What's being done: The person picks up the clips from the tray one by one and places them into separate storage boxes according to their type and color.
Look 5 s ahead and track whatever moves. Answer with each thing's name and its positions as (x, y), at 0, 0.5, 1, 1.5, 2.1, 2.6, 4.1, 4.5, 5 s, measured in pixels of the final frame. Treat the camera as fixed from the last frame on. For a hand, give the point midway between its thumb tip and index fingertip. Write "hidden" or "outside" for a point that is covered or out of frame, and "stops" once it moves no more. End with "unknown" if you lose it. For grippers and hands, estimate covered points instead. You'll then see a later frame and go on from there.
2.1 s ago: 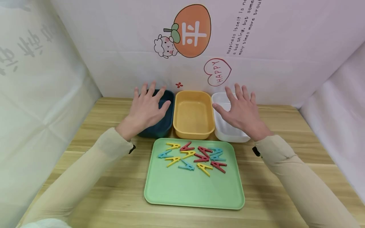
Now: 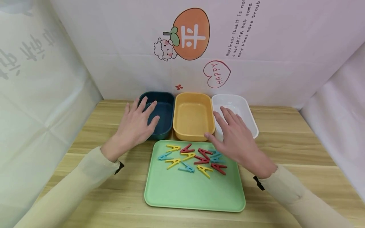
left hand: (161, 109) (155, 113) (150, 116) (145, 120) (142, 124) (140, 126) (139, 129) stops
right hand: (213, 123) (218, 136) (223, 145) (227, 154) (229, 163) (230, 169) (229, 173) stops

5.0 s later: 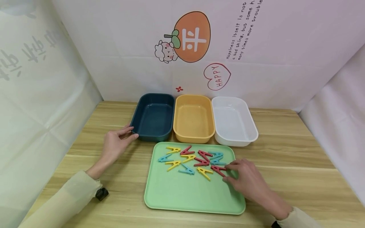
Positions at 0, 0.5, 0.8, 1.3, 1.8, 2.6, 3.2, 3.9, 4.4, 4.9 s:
red plastic clip: (218, 169) (219, 170) (221, 171) (221, 171) (221, 171) (219, 162) (216, 153) (204, 135) (191, 121) (182, 113)
right hand: (228, 174) (229, 174) (230, 174) (230, 174) (230, 172) (229, 164) (225, 155) (213, 139) (201, 124) (190, 114)

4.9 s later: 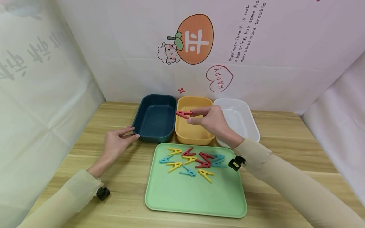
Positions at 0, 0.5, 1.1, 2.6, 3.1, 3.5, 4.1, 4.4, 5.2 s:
red plastic clip: (184, 115) (172, 111) (161, 110) (151, 114) (152, 116) (155, 123) stops
right hand: (192, 116) (180, 112) (168, 110) (158, 115) (158, 116) (159, 114) (168, 127) (178, 140) (210, 158)

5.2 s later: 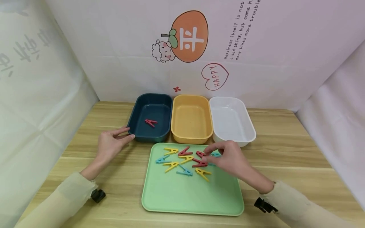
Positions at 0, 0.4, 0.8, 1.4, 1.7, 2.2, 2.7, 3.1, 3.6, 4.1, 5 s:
yellow plastic clip: (202, 173) (202, 173) (202, 173) (202, 173) (203, 173) (202, 174) (207, 175) (208, 176) (209, 175) (212, 176) (216, 175)
right hand: (206, 157) (210, 165) (211, 171) (210, 177) (210, 178) (209, 179) (214, 179) (215, 180) (216, 180) (220, 180) (224, 179)

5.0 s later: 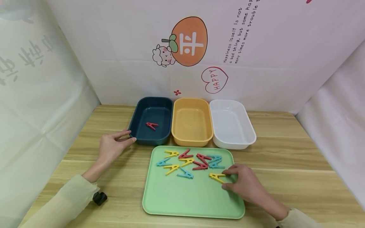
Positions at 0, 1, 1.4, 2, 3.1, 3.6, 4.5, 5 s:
yellow plastic clip: (217, 177) (217, 170) (216, 163) (214, 141) (204, 114) (196, 110) (188, 113) (189, 114)
right hand: (225, 181) (226, 173) (226, 165) (225, 143) (213, 116) (204, 112) (196, 113) (196, 115)

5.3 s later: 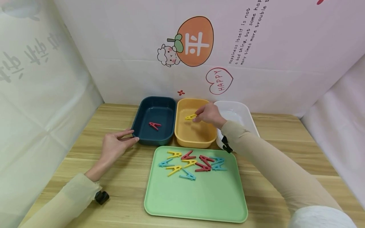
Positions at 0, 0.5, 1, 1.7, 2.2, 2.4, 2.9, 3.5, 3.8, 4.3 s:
yellow plastic clip: (191, 117) (191, 126) stops
right hand: (198, 118) (197, 118) (202, 126) (218, 146) (222, 162) (220, 167) (208, 176) (196, 179) (195, 180) (201, 182)

